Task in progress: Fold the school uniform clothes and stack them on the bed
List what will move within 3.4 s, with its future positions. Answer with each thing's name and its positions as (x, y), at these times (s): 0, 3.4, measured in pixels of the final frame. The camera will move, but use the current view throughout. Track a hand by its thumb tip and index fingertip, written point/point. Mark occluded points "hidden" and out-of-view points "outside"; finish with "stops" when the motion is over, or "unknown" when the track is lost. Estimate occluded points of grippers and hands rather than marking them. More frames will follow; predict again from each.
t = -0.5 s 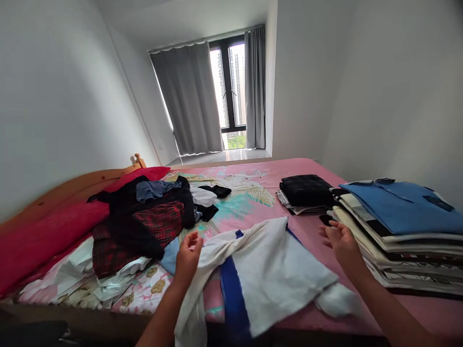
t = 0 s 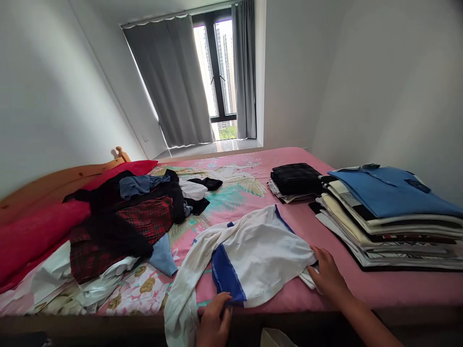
white and blue school uniform shirt: (253, 258) (254, 268)
left hand: (227, 308)/(232, 298) (209, 283)/(207, 267)
right hand: (311, 263)/(310, 247) (342, 276)/(335, 275)

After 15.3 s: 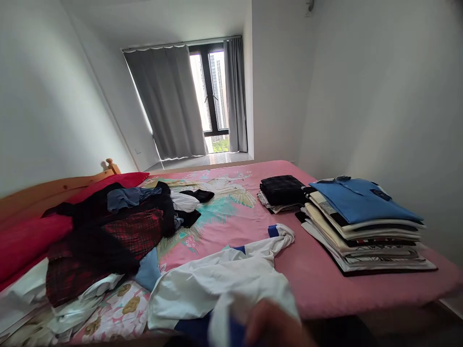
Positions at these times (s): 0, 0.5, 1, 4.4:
white and blue school uniform shirt: hidden (211, 290) (219, 292) (237, 277)

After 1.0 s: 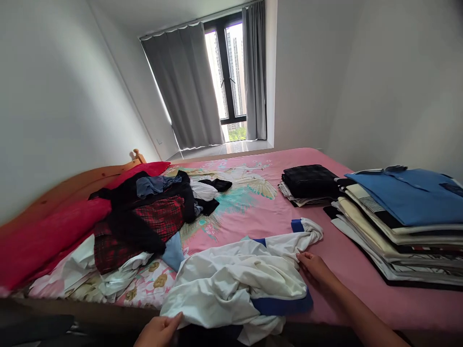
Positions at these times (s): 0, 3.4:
white and blue school uniform shirt: (239, 280) (257, 268)
left hand: (187, 309)/(175, 335) (256, 333)/(252, 329)

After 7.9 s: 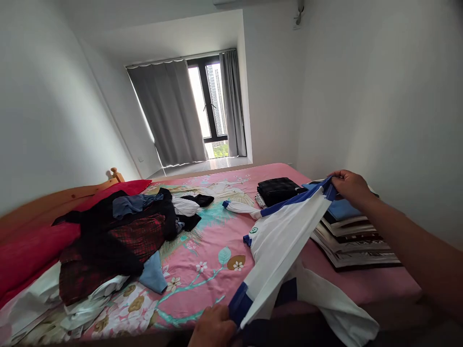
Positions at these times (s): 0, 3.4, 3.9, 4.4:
white and blue school uniform shirt: (282, 251) (242, 219) (238, 227) (234, 234)
right hand: (330, 180)/(327, 177) (336, 120)/(329, 116) unknown

